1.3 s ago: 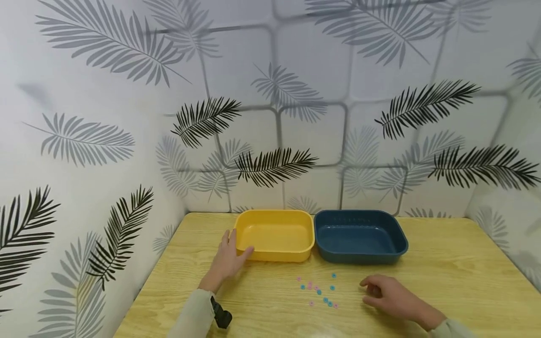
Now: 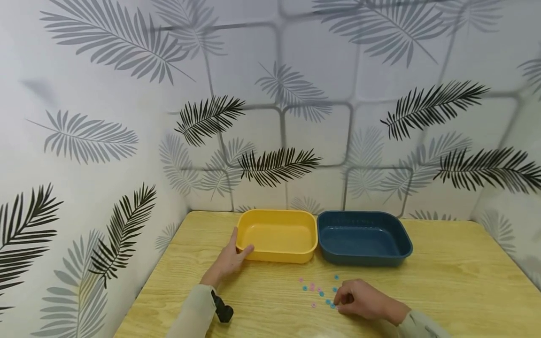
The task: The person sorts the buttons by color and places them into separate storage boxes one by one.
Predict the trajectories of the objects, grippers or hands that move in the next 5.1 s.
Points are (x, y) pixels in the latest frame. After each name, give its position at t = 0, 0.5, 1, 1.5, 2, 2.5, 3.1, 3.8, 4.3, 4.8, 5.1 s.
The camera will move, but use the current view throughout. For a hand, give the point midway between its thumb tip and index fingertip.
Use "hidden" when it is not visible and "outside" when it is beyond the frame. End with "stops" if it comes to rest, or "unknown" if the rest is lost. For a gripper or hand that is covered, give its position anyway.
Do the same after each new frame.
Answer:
small pink button: (337, 307) (337, 308) (338, 307) (339, 307) (338, 292) (328, 264) (315, 247) (309, 236) (304, 235) stops
right hand: (331, 296) (331, 296) (334, 297) (336, 296) (335, 281) (324, 256) (311, 239) (307, 232) (302, 229) stops

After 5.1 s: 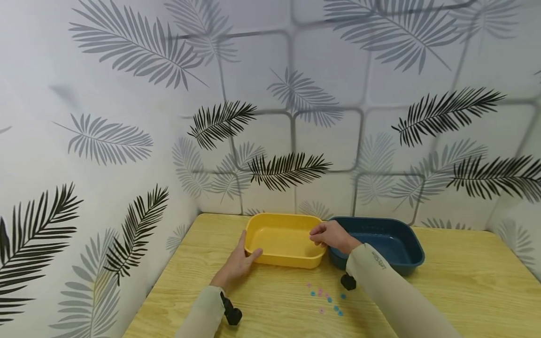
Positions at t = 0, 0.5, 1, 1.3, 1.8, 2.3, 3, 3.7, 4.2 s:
small pink button: (310, 238) (312, 252) stops
right hand: (308, 231) (310, 230) (325, 245) (328, 270) (324, 293) (319, 298) stops

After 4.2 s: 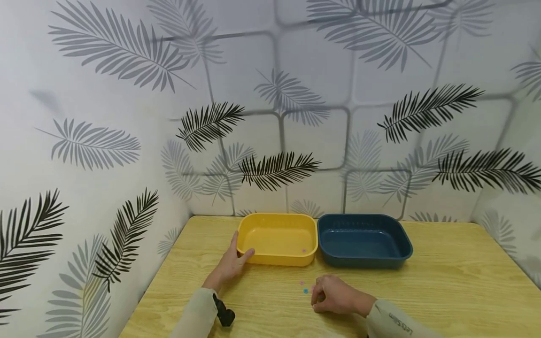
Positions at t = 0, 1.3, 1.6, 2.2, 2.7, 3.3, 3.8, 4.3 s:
small pink button: (313, 305) (319, 279) (318, 274) (311, 256) (310, 247) (308, 238) stops
right hand: (310, 296) (316, 270) (315, 265) (309, 250) (308, 242) (307, 234) (305, 233) (304, 230)

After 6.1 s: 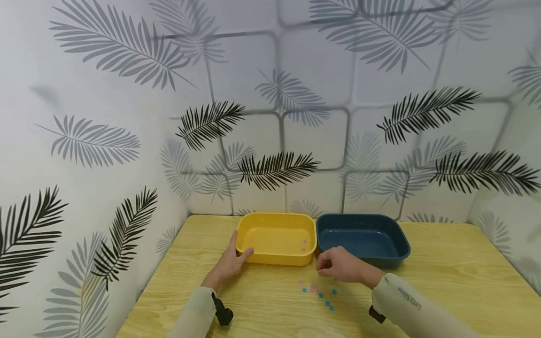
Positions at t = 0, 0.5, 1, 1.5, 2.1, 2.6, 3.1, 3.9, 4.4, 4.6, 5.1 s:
small pink button: (318, 291) (318, 291) (318, 291) (317, 290) (317, 288) (317, 287) (316, 286) (315, 285) (316, 285) (316, 286) (319, 276)
right hand: (315, 264) (314, 279) (315, 281) (314, 280) (313, 279) (313, 277) (312, 276) (311, 276) (314, 276) (314, 276) (316, 269)

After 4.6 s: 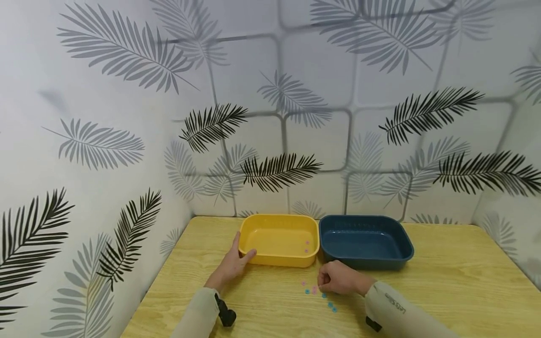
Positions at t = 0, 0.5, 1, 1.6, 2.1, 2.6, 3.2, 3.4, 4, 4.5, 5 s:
small pink button: (319, 287) (322, 278) (319, 271) (313, 254) (308, 244) (306, 243) (303, 241) (301, 240) (299, 241) hidden hidden
right hand: (317, 278) (319, 270) (317, 263) (311, 249) (306, 238) (304, 237) (300, 235) (300, 236) (297, 236) (301, 237) (308, 255)

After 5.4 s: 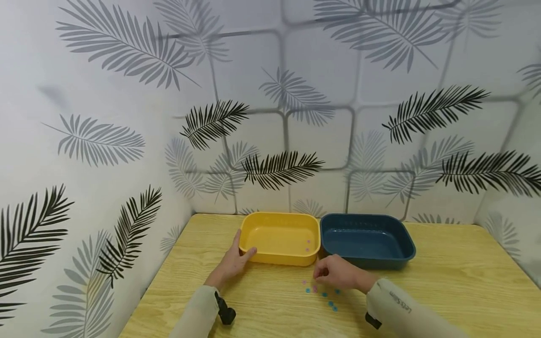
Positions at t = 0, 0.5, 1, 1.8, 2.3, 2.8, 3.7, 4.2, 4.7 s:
small pink button: (316, 286) (316, 286) (313, 286) (313, 284) (313, 284) (313, 284) (313, 278) (313, 272) (312, 266)
right hand: (312, 271) (310, 277) (310, 278) (311, 275) (311, 274) (311, 275) (310, 271) (310, 265) (310, 259)

